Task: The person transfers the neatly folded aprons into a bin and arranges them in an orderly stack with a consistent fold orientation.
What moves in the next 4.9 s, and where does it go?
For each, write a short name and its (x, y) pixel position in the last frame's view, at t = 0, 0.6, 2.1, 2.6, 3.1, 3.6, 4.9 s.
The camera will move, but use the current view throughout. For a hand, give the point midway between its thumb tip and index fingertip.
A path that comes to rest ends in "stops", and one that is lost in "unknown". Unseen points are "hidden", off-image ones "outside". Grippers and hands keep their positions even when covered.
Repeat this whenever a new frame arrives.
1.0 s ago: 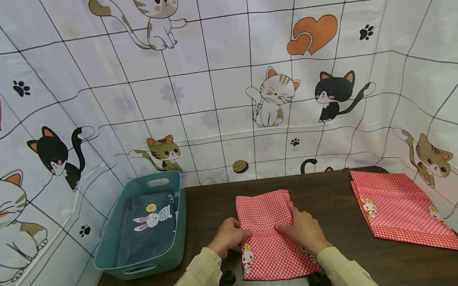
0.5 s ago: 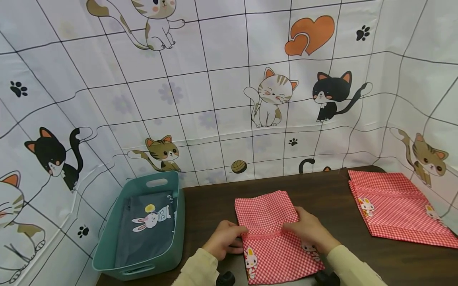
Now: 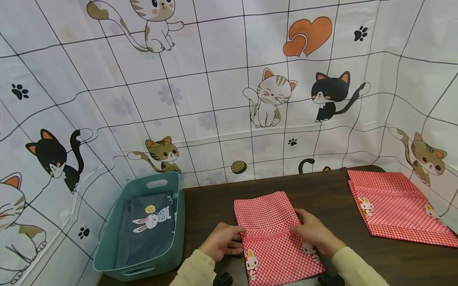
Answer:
folded red gingham apron: (271, 235) (272, 235) (267, 229) (267, 229) (267, 230) (268, 230) (264, 218)
left hand: (248, 230) (247, 226) (239, 221) (247, 229) (247, 231) (248, 233) (240, 218)
right hand: (294, 219) (295, 220) (295, 212) (287, 226) (287, 230) (287, 230) (286, 215)

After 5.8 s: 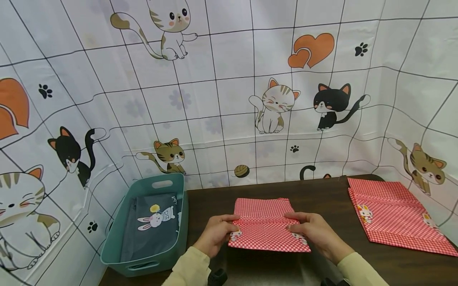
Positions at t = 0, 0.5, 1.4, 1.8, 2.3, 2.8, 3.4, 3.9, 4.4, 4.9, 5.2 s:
folded red gingham apron: (266, 221) (266, 221) (264, 219) (262, 216) (258, 207) (255, 196) (249, 196) (236, 197) (221, 197) (201, 198) (190, 199)
left hand: (241, 221) (241, 221) (240, 219) (238, 214) (233, 205) (229, 196) (224, 196) (211, 197) (196, 197) (177, 198) (165, 200)
right hand: (287, 220) (287, 220) (287, 218) (285, 214) (282, 205) (278, 194) (271, 194) (259, 194) (244, 193) (226, 195) (215, 194)

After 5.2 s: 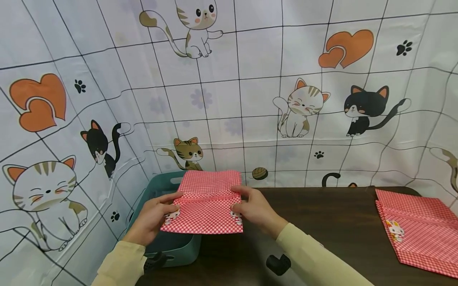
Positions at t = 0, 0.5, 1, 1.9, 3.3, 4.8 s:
folded red gingham apron: (207, 199) (192, 203) (181, 206) (173, 204) (167, 206) (166, 206)
left hand: (183, 199) (168, 202) (157, 205) (148, 203) (140, 205) (140, 205)
right hand: (233, 197) (217, 200) (207, 204) (198, 204) (192, 206) (193, 205)

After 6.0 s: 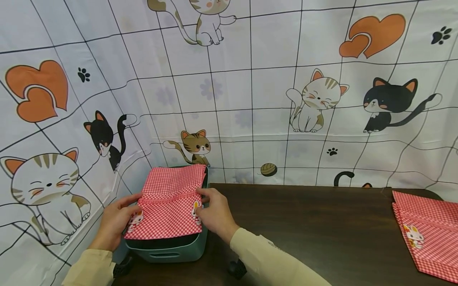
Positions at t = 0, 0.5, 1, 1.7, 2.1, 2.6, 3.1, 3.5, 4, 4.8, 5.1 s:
folded red gingham apron: (170, 200) (172, 211) stops
folded red gingham apron: (437, 233) (437, 233) (437, 233) (437, 233) (437, 233) (449, 239) (428, 239) (419, 239) (414, 239) stops
left hand: (143, 198) (142, 202) (169, 203) (222, 223) (219, 226) (219, 227) (219, 227) (219, 227) (219, 228) (219, 234) (218, 234)
right hand: (197, 200) (204, 199) (224, 201) (318, 211) (384, 226) (386, 236) (367, 239) (359, 242) (354, 242) stops

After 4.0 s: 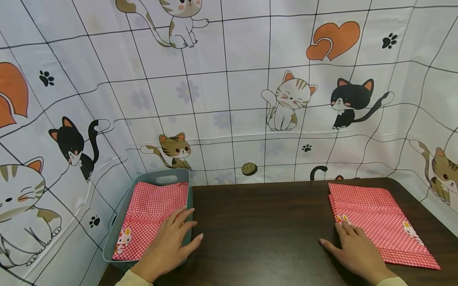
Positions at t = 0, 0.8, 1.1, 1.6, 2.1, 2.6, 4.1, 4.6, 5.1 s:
folded red gingham apron: (376, 222) (374, 222) (374, 221) (372, 223) (372, 223) (370, 222) (343, 223) (324, 222) (302, 222)
right hand: (330, 230) (329, 232) (329, 232) (327, 233) (327, 233) (325, 232) (303, 237) (287, 242) (268, 245)

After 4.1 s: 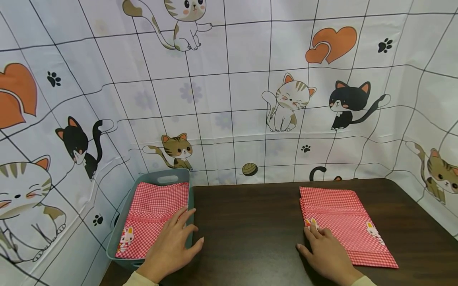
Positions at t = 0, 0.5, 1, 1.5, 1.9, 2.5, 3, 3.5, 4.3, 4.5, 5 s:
folded red gingham apron: (341, 222) (323, 222) (302, 222) (297, 223) (297, 223) (295, 224) (295, 224) (296, 224) (294, 225) (293, 226) (289, 226)
left hand: (202, 237) (202, 236) (202, 234) (201, 233) (202, 235) (202, 237) (202, 234) (216, 217) (272, 234) (274, 236) (268, 236)
right hand: (302, 237) (286, 242) (268, 245) (262, 247) (263, 245) (299, 226) (304, 230) (303, 231) (301, 234) stops

